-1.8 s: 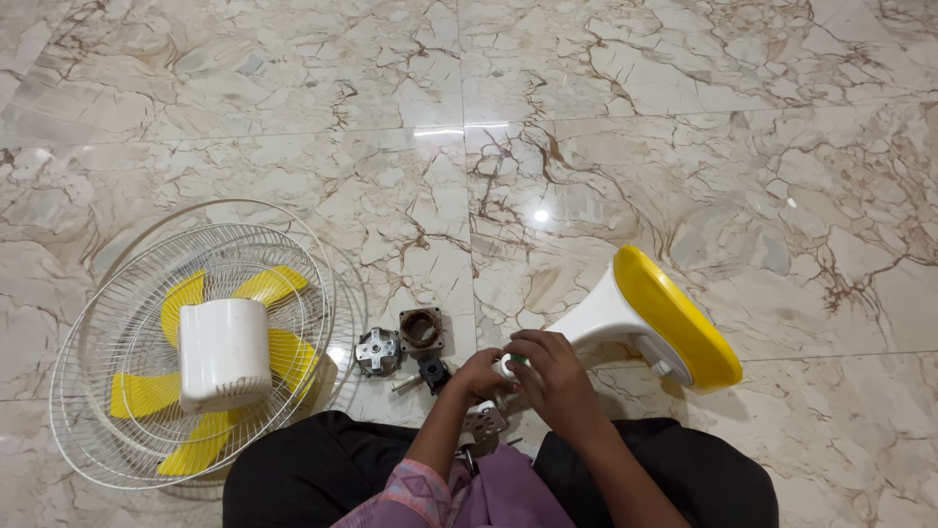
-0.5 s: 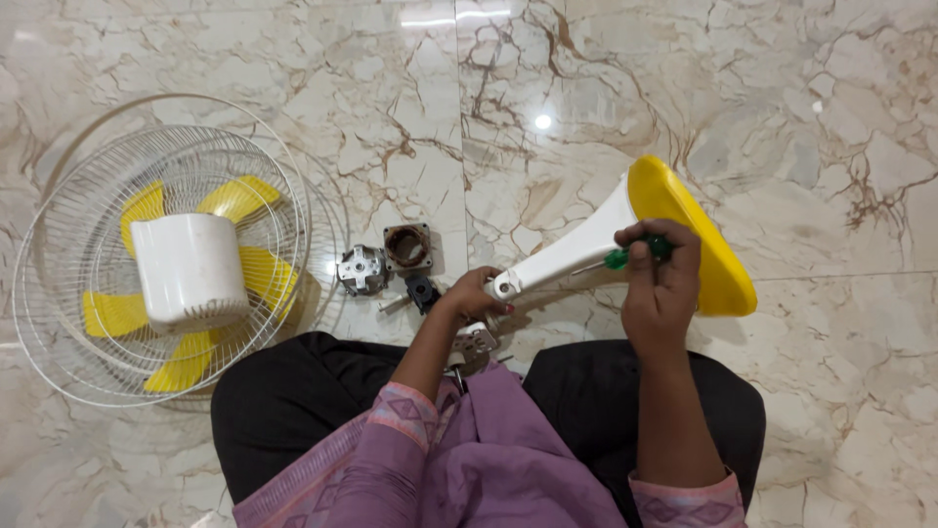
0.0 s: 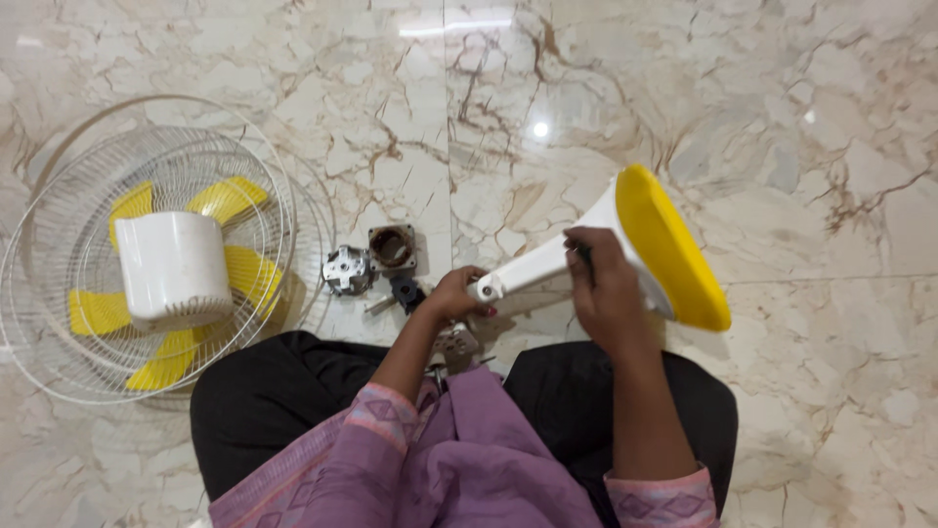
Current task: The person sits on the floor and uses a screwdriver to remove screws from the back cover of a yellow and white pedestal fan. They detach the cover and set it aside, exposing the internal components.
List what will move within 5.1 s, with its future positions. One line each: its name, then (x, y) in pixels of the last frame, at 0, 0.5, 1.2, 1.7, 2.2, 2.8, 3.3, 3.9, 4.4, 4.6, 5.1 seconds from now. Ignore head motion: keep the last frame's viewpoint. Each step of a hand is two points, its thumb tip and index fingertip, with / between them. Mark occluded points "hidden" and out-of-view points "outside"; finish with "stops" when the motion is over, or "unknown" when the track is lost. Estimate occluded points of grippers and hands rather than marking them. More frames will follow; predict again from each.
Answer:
white and yellow fan stand with motor assembly: (616, 238) (621, 248) (613, 230) (610, 231) (609, 231) (606, 231) (614, 222) (617, 219) (619, 218) (619, 217) (610, 220)
green-handled screwdriver: (580, 252) (527, 270) (529, 276) (524, 278) (579, 337) (567, 344) (568, 349) (570, 343) (573, 343) (573, 341) (536, 300)
left hand: (493, 315)/(491, 277) (497, 309)/(490, 273) (479, 298)/(478, 267) (482, 297)/(481, 272) (483, 295)/(481, 269) (484, 294)/(484, 268) (488, 286)/(485, 268) (486, 289)/(486, 263) (494, 304)/(489, 269) (492, 298)/(490, 269) (493, 309)/(487, 273)
right hand: (571, 253)/(573, 233) (512, 277)/(515, 246) (513, 281)/(516, 253) (508, 285)/(513, 258) (499, 325)/(506, 316) (503, 338)/(505, 305) (502, 349)/(507, 307) (505, 337)/(508, 308) (509, 340)/(509, 307) (508, 333)/(505, 313) (516, 298)/(521, 273)

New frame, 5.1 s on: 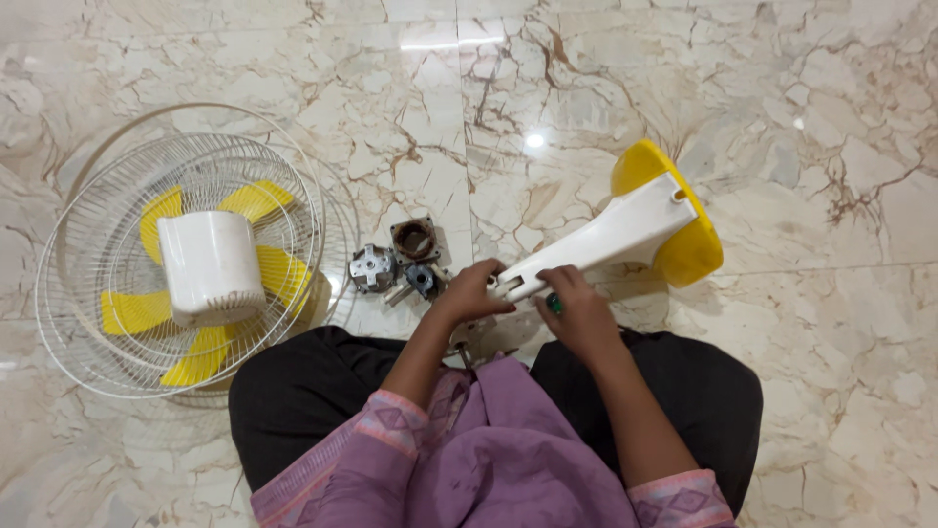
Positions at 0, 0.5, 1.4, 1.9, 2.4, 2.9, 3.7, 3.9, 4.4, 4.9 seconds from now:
white and yellow fan stand with motor assembly: (627, 224) (627, 235) (644, 255) (664, 275) (661, 300) (657, 303) (674, 282) (667, 296) stops
green-handled screwdriver: (557, 304) (543, 297) (621, 297) (635, 327) (623, 352) (619, 350) (617, 324) (579, 317) stops
left hand: (510, 312)/(503, 276) (492, 325)/(473, 275) (454, 321)/(463, 332) (462, 322)/(432, 283) (464, 317)/(434, 271) (466, 321)/(447, 287) (471, 325)/(450, 287) (474, 326)/(451, 287) (474, 325)/(447, 284) (472, 326)/(442, 281)
right hand: (537, 301)/(542, 277) (519, 308)/(526, 257) (563, 303)/(551, 283) (561, 320)/(563, 281) (554, 334)/(563, 294) (565, 327)/(560, 299) (643, 299)/(640, 313) (598, 290)/(598, 307) (576, 291)/(582, 309) (565, 299)/(573, 315)

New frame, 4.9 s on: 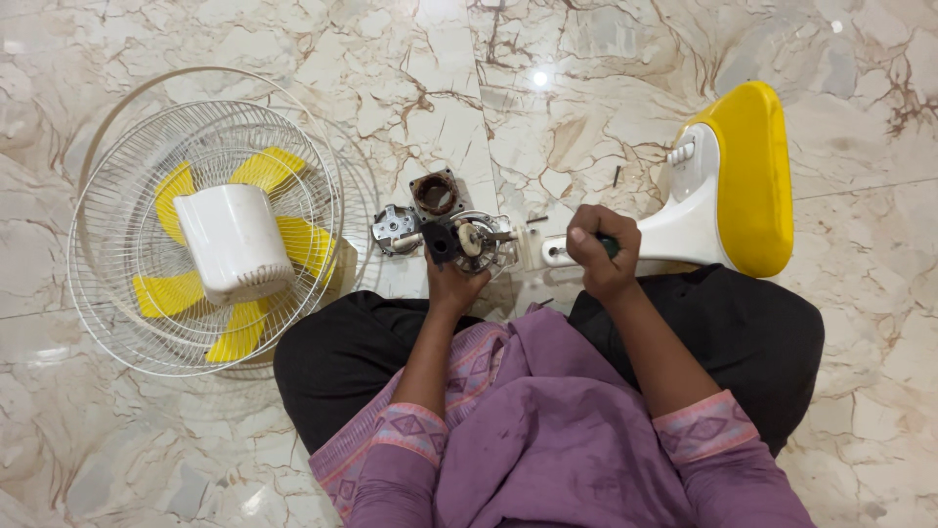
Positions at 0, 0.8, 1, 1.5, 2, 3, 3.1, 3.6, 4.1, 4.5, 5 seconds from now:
white and yellow fan stand with motor assembly: (686, 220) (684, 215) (684, 216) (683, 204) (673, 211) (674, 220) (673, 220) (661, 230) (654, 209) (666, 213) (671, 220)
green-handled screwdriver: (586, 248) (591, 248) (596, 249) (628, 247) (641, 260) (637, 259) (634, 259) (719, 240) (753, 224) (771, 216) (773, 230)
left hand: (488, 271)/(452, 229) (487, 267)/(449, 226) (486, 270)/(454, 227) (485, 266)/(450, 230) (485, 259)/(446, 226) (513, 275)/(480, 238) (530, 288)/(513, 243) (506, 262)/(511, 234) (497, 255)/(503, 224) (503, 261)/(493, 224) (473, 263)/(446, 269)
right hand: (575, 229)/(585, 245) (597, 235)/(604, 249) (616, 228)/(624, 246) (592, 249)/(616, 234) (573, 264)/(569, 229) (569, 268)/(558, 237) (566, 265)/(555, 235) (677, 221)/(703, 196) (712, 221)/(742, 213) (731, 196)/(755, 198) (731, 204)/(755, 210)

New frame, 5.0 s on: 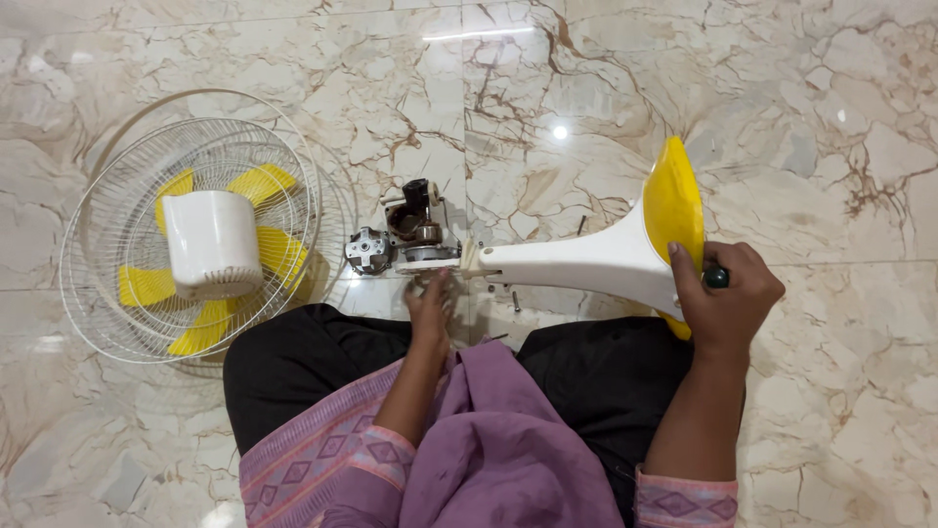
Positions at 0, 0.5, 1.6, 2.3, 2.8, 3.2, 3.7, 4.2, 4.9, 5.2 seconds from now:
white and yellow fan stand with motor assembly: (623, 257) (649, 279) (481, 218) (459, 217) (443, 223) (445, 214) (450, 203) stops
green-handled screwdriver: (714, 277) (750, 337) (526, 260) (550, 280) (513, 290) (481, 309) (498, 313) (508, 310) (498, 311) (490, 315)
left hand: (445, 280)/(422, 285) (481, 269)/(454, 251) (492, 303)/(474, 269) (444, 286)/(423, 246) (416, 297)/(413, 254) (418, 290)/(419, 243) (430, 276)/(427, 243) (426, 282)/(428, 245) (425, 288)/(433, 240) (423, 290)/(439, 235)
right hand: (677, 248)/(700, 257) (706, 284)/(724, 306) (497, 236)/(512, 238) (541, 247)/(562, 260) (541, 288)/(548, 289) (499, 319)/(512, 313) (505, 330)/(510, 304) (512, 327)/(522, 303) (502, 330)/(510, 308) (491, 333)/(504, 318)

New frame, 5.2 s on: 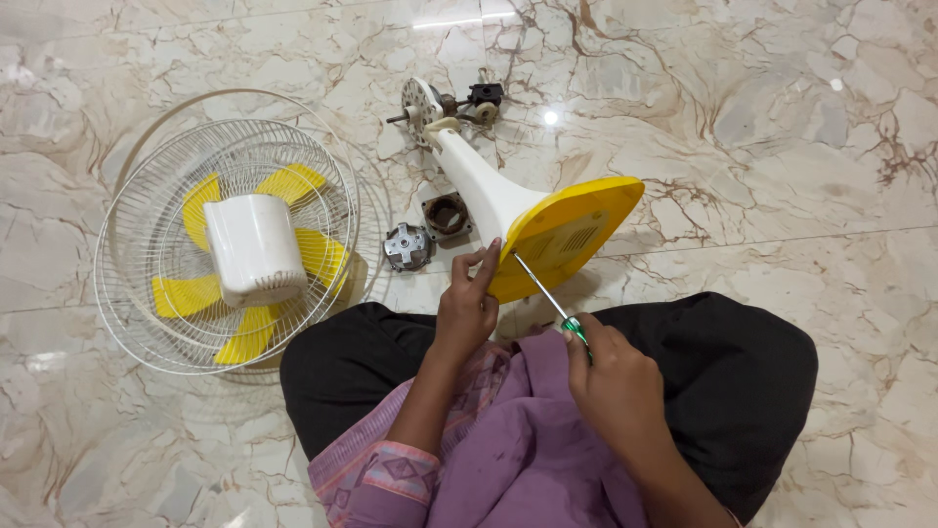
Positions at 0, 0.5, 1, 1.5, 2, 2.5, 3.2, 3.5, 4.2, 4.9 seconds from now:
green-handled screwdriver: (566, 318) (551, 325) (556, 319) (567, 315) (556, 320) (570, 296) (550, 321) (558, 323) (550, 325) (568, 317)
right hand: (570, 337)/(579, 320) (567, 333)/(539, 342) (554, 335)/(564, 318) (568, 328)/(579, 305) (557, 334)/(557, 320) (591, 316)/(573, 301) (557, 336)/(553, 313) (560, 346)/(560, 312) (546, 334)/(541, 314) (552, 337)/(561, 304)

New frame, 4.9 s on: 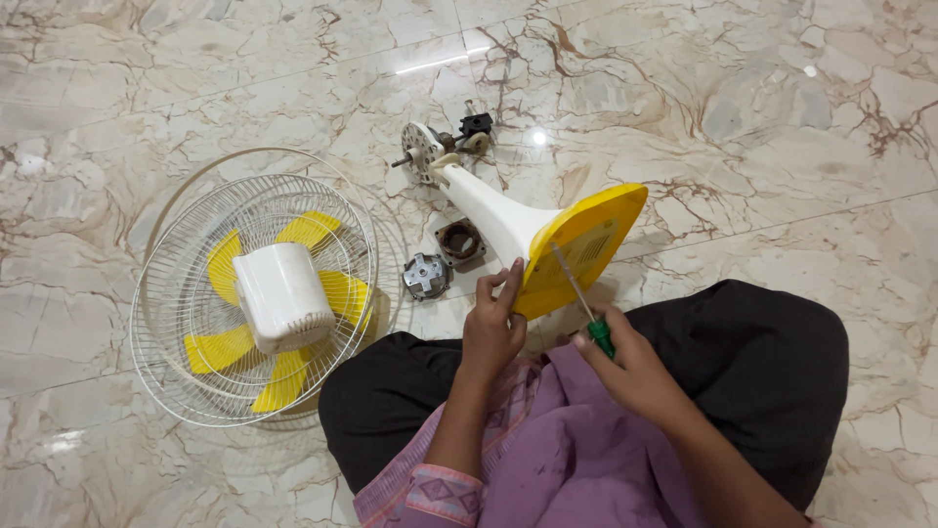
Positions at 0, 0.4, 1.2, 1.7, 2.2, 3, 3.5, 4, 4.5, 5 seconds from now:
green-handled screwdriver: (592, 320) (593, 334) (594, 335) (592, 329) (600, 329) (602, 321) (605, 325) (619, 310) (569, 276) (555, 275)
right hand: (580, 341)/(583, 308) (603, 359)/(599, 324) (608, 359)/(603, 328) (602, 353)/(595, 325) (606, 332)/(612, 320) (615, 337)/(612, 321) (604, 338)/(621, 328) (597, 322)/(608, 325) (538, 278)/(536, 285) (535, 280)/(543, 278)

